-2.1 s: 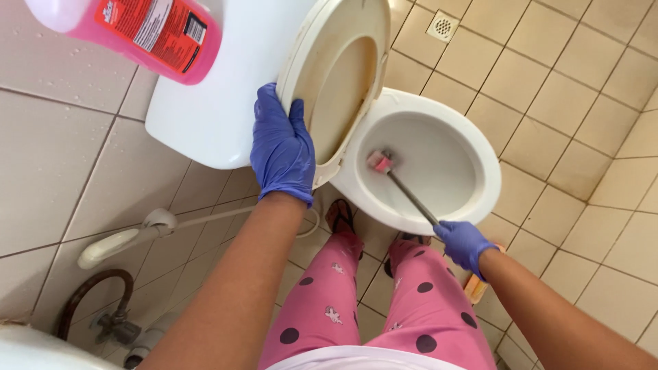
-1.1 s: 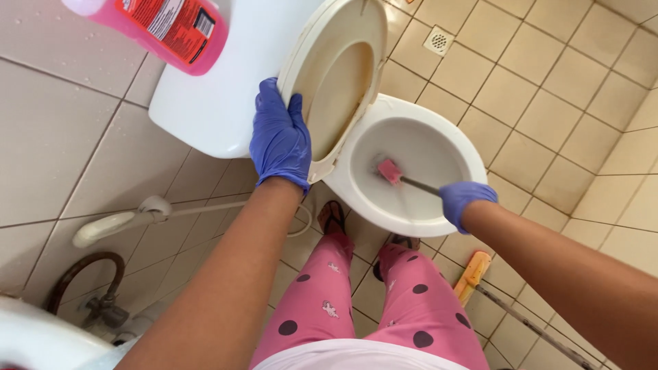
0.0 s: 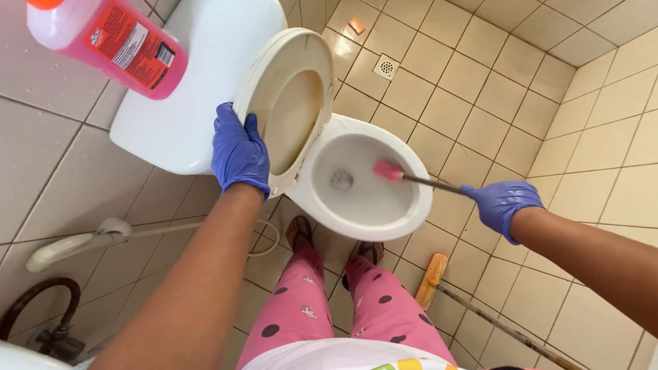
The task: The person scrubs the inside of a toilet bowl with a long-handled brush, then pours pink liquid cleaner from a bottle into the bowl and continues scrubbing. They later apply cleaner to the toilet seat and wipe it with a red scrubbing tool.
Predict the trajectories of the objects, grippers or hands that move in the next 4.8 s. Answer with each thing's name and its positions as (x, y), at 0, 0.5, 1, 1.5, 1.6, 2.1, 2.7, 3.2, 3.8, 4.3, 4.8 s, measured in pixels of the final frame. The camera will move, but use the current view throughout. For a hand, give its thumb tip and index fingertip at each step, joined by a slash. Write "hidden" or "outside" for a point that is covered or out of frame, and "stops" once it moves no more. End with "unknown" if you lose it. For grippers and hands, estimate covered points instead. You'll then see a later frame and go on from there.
long-handled pink toilet brush: (432, 184) (356, 221) (397, 238) (413, 233) (388, 235) (421, 234) (503, 224) (437, 219) (420, 209) (383, 240) (370, 197)
white toilet seat ring: (290, 111) (291, 114) (295, 118) (307, 124) (315, 122) (375, 161) (381, 170) (369, 167) (367, 170) (365, 181) (365, 181)
left hand: (251, 117)/(228, 104) (262, 143)/(227, 112) (272, 154)/(239, 124) (270, 146)/(253, 129) (279, 148)/(273, 135) (380, 214)/(382, 183) (407, 208)/(389, 200) (387, 223)/(376, 207) (360, 232)/(349, 213) (316, 204)/(305, 190) (283, 184)/(260, 166)
right hand: (487, 211)/(462, 198) (385, 246)/(380, 234) (436, 259)/(414, 252) (443, 254)/(426, 248) (423, 253)/(412, 252) (453, 264)/(439, 255) (545, 306)/(542, 274) (489, 299)/(476, 269) (450, 268)/(438, 248) (425, 288)/(415, 269) (383, 217)/(393, 229)

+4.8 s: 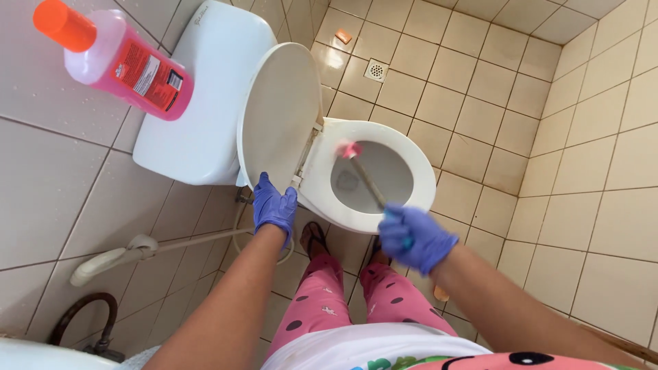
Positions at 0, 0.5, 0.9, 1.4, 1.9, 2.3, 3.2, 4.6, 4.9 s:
long-handled pink toilet brush: (372, 190) (356, 210) (359, 213) (400, 209) (364, 183) (399, 189) (406, 217) (325, 314) outside
left hand: (290, 188)/(266, 174) (289, 189)/(267, 174) (293, 194)/(275, 179) (297, 215)/(285, 205) (317, 231)/(311, 227) (321, 228)/(316, 223) (311, 232)/(307, 225) (281, 329)/(278, 303) outside/(270, 363)
right hand: (386, 208)/(397, 217) (367, 218)/(380, 234) (373, 227)/(389, 243) (444, 228)/(437, 218) (381, 190)/(385, 194) (422, 199)/(433, 195) (447, 233)/(439, 235) (380, 343)/(357, 321) outside

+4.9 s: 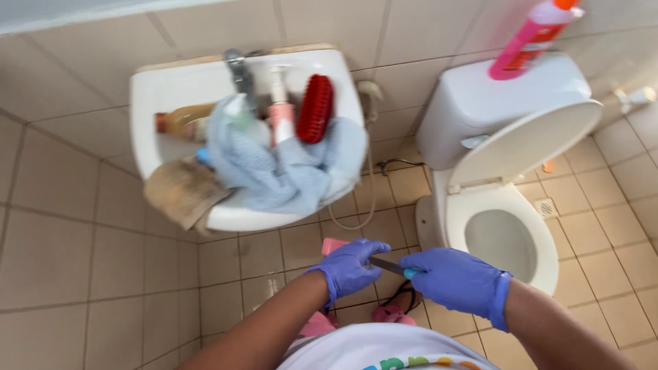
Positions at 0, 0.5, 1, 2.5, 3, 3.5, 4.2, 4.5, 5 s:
long-handled pink toilet brush: (385, 265) (266, 285) (204, 303) (183, 307) (196, 290) (217, 285) (212, 302) (135, 318) (82, 322)
red hand scrub brush: (315, 108) (315, 108) (315, 108) (320, 109) (300, 135) (319, 170) (304, 239) (221, 299) (170, 333)
left hand: (377, 272)/(389, 250) (303, 281)/(311, 275) (244, 275)/(242, 289) (221, 276)/(227, 285) (236, 263)/(236, 267) (257, 261)/(258, 265) (241, 277)/(247, 284) (177, 284)/(191, 295) (137, 291)/(154, 293)
right hand: (415, 274)/(409, 286) (279, 287)/(281, 276) (323, 152)/(324, 147) (301, 105)/(315, 105) (282, 127)/(289, 128) (295, 170)/(306, 154) (282, 252)/(284, 216) (205, 320)/(204, 280) (150, 349)/(163, 314)

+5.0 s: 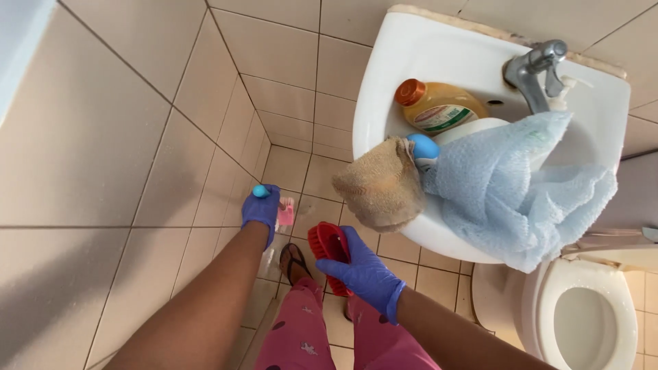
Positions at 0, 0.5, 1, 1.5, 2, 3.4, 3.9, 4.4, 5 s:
long-handled pink toilet brush: (271, 199) (265, 183) (236, 163) (241, 157) (252, 141) (349, 204) (349, 204) hidden hidden
red hand scrub brush: (332, 257) (317, 221) (290, 199) (291, 186) (302, 177) outside outside outside outside
left hand: (274, 191)/(283, 202) (274, 179)/(276, 189) (237, 156)/(239, 164) (242, 152)/(243, 157) (249, 123)/(250, 129) (391, 344)/(404, 340) outside outside outside
right hand: (320, 261)/(326, 236) (307, 219)/(317, 199) (281, 200)/(285, 191) (283, 184)/(293, 176) (294, 175)/(302, 168) outside/(468, 358) outside outside outside

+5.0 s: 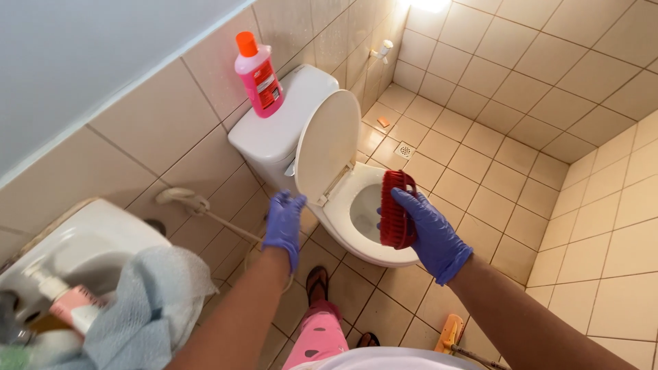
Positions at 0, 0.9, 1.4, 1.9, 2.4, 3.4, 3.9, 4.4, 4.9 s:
red hand scrub brush: (398, 210) (374, 150) (355, 126) (380, 136) (416, 158) (463, 154) (435, 157) (355, 119) (350, 107)
bottle of pink cleaner: (260, 81) (255, 97) (277, 118) (319, 174) (360, 192) (395, 200) (374, 194) (337, 182) (302, 155)
orange bottle cap: (247, 43) (240, 62) (255, 64) (334, 125) (386, 146) (430, 156) (399, 149) (346, 128) (308, 100)
left hand: (307, 194)/(292, 191) (269, 94)/(245, 86) (290, 117)/(274, 105) (341, 181)/(339, 162) (385, 196)/(375, 173) (417, 204)/(401, 176) (394, 199)/(382, 174) (355, 193)/(351, 168) (319, 158)/(319, 146)
right hand: (391, 193)/(390, 190) (373, 134)/(366, 136) (354, 109)/(348, 113) (363, 106)/(360, 106) (373, 155)/(393, 164) (412, 159)/(432, 166) (382, 155)/(405, 165) (359, 162)/(333, 139) (307, 120)/(336, 123)

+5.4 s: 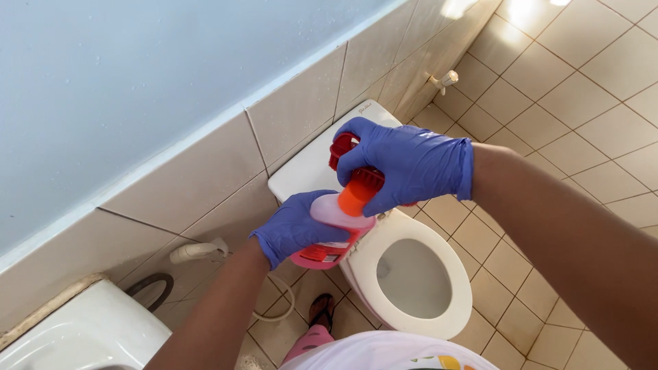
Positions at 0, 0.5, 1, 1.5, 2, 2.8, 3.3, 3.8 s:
red hand scrub brush: (360, 166) (347, 149) (383, 151) (361, 148) (399, 160) (363, 140) (353, 141) (454, 229)
bottle of pink cleaner: (331, 230) (333, 234) (326, 207) (336, 224) (332, 211) (323, 236) (320, 239) (354, 286)
orange bottle cap: (356, 197) (349, 187) (350, 163) (359, 185) (358, 176) (346, 154) (336, 157) (324, 175)
left hand: (350, 235)/(351, 209) (339, 238)/(353, 206) (345, 208)/(346, 188) (345, 232)/(358, 203) (350, 221)/(348, 187) (339, 247)/(336, 213) (336, 244)/(331, 210) (372, 305)/(370, 266)
right hand: (371, 211)/(347, 190) (365, 192)/(332, 182) (337, 178)/(359, 160) (374, 199)/(343, 179) (343, 171)/(373, 173) (345, 170)/(345, 146) (334, 170)/(333, 134) (429, 230)/(456, 190)

